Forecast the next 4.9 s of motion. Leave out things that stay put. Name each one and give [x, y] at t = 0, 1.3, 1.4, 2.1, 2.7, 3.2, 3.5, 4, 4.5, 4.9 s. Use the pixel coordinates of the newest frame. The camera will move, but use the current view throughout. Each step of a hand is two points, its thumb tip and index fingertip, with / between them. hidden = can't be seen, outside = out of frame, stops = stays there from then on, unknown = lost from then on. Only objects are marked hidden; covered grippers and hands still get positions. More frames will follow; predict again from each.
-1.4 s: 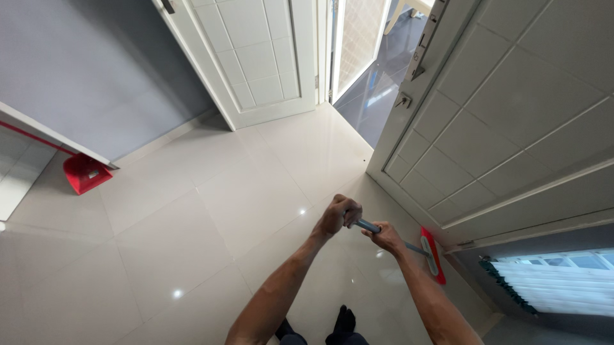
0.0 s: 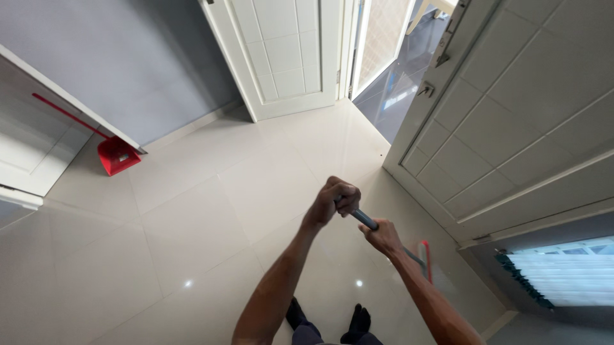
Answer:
red broom with gray handle: [401, 248] [243, 247] [279, 252] [517, 295] [277, 258] [208, 268] [319, 304] outside [215, 253] [149, 237]
left hand: [350, 187]/[334, 205] [243, 218]/[220, 217] [275, 218]/[253, 221] [477, 235]/[464, 253] [210, 193]/[204, 215] [159, 214]/[143, 233] [265, 232]/[250, 252] [351, 276]/[335, 290] [159, 196]/[150, 211] [153, 220]/[133, 221]
right hand: [361, 225]/[371, 236] [243, 220]/[240, 222] [268, 223]/[270, 225] [457, 261]/[462, 270] [251, 238]/[270, 246] [211, 237]/[219, 247] [298, 270]/[306, 281] [352, 299]/[367, 311] [201, 228]/[222, 239] [157, 216]/[161, 216]

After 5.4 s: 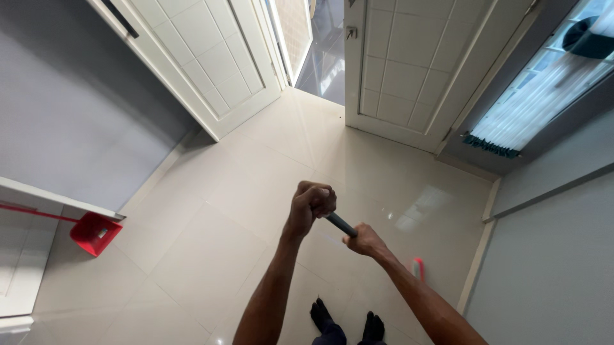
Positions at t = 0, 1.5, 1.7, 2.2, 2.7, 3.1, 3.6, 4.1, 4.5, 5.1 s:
red broom with gray handle: [376, 249] [242, 302] [306, 312] [271, 329] [68, 333] outside outside outside outside outside
left hand: [324, 191]/[310, 207] [167, 249]/[158, 260] [213, 246]/[210, 259] [184, 266]/[182, 280] outside outside outside [23, 338]/outside outside outside
right hand: [345, 240]/[354, 247] [226, 260]/[246, 272] [282, 273]/[294, 287] [250, 295]/[262, 307] [78, 298]/[104, 303] [91, 324]/[114, 335] outside [137, 335]/[156, 344] outside outside

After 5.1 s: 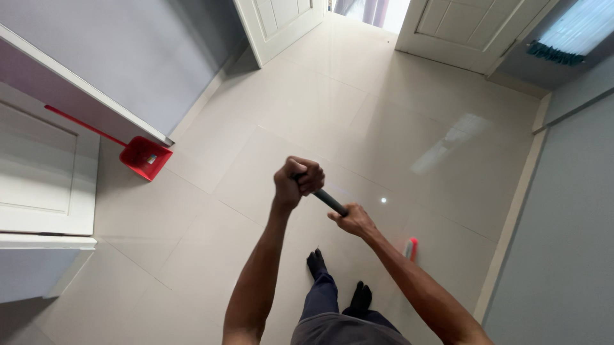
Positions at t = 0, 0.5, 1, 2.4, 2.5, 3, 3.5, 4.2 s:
red broom with gray handle: [366, 228] [403, 263] [281, 211] [331, 307] [283, 299] [159, 290] outside outside
left hand: [302, 166]/[295, 182] [330, 206]/[325, 215] [207, 202]/[201, 213] [258, 251]/[249, 264] [193, 258]/[185, 270] [36, 333]/[40, 343] [223, 294]/[218, 308] [152, 323]/[144, 336]
right hand: [330, 215]/[343, 224] [353, 236]/[365, 248] [245, 205]/[258, 210] [296, 268]/[314, 280] [255, 262]/[275, 273] [167, 268]/[169, 270] [287, 316]/[299, 327] [232, 311]/[252, 325]

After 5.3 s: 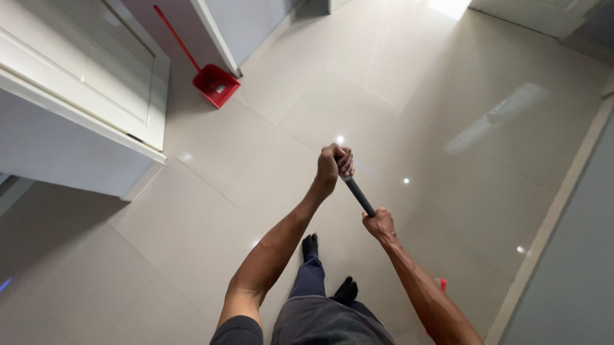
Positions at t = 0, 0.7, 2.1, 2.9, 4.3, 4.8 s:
red broom with gray handle: [389, 240] [356, 215] [388, 285] [291, 153] [393, 141] [326, 75]
left hand: [340, 149]/[335, 163] [318, 132]/[314, 147] [354, 202]/[351, 213] [269, 110]/[261, 120] [355, 56]/[343, 67] outside/[318, 13]
right hand: [365, 213]/[370, 226] [334, 189]/[348, 205] [362, 256]/[372, 270] [277, 139]/[284, 149] [355, 126]/[366, 141] [313, 72]/[316, 79]

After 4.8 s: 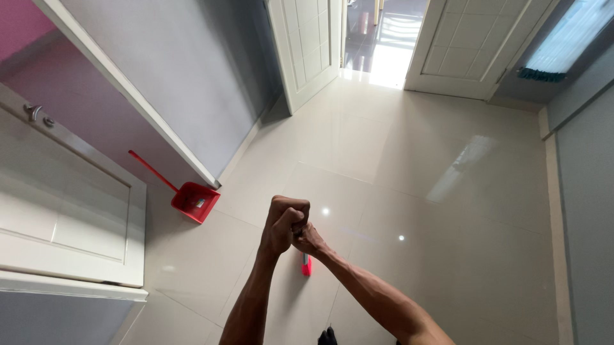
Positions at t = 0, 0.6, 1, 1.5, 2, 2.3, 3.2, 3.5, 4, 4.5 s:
red broom with gray handle: [306, 247] [485, 243] [500, 244] [373, 180] [403, 146] [498, 153] [403, 121] [398, 103] [515, 103] [485, 98]
left hand: [298, 214]/[289, 224] [423, 186]/[418, 197] [430, 198]/[429, 210] [341, 134]/[336, 145] [394, 95]/[386, 105] [449, 103]/[442, 113] [384, 74]/[378, 82] [406, 42]/[397, 51] [469, 64]/[466, 72] [440, 58]/[436, 65]
right hand: [290, 229]/[294, 235] [437, 228]/[447, 237] [439, 233]/[453, 242] [330, 185]/[342, 192] [368, 160]/[380, 168] [445, 160]/[457, 167] [361, 140]/[379, 141] [366, 125]/[379, 124] [463, 123]/[471, 126] [431, 119]/[443, 121]

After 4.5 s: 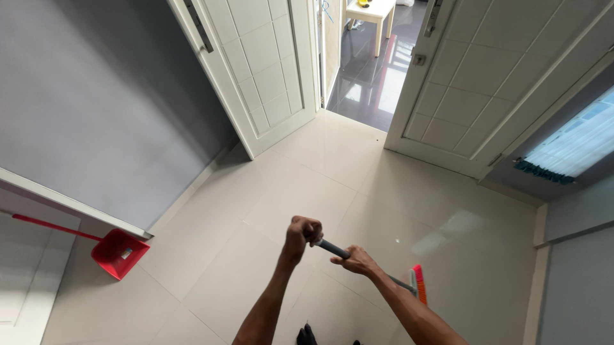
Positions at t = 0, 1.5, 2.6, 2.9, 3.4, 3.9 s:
red broom with gray handle: [382, 274] [455, 212] [412, 141] [503, 141] [465, 138] [365, 108]
left hand: [310, 227]/[302, 237] [394, 175]/[391, 190] [377, 86]/[369, 102] [453, 104]/[451, 115] [414, 98]/[410, 107] [359, 56]/[351, 64]
right hand: [332, 261]/[347, 266] [406, 217]/[412, 219] [367, 157]/[379, 164] [449, 159]/[457, 160] [409, 150]/[423, 156] [326, 126]/[343, 131]

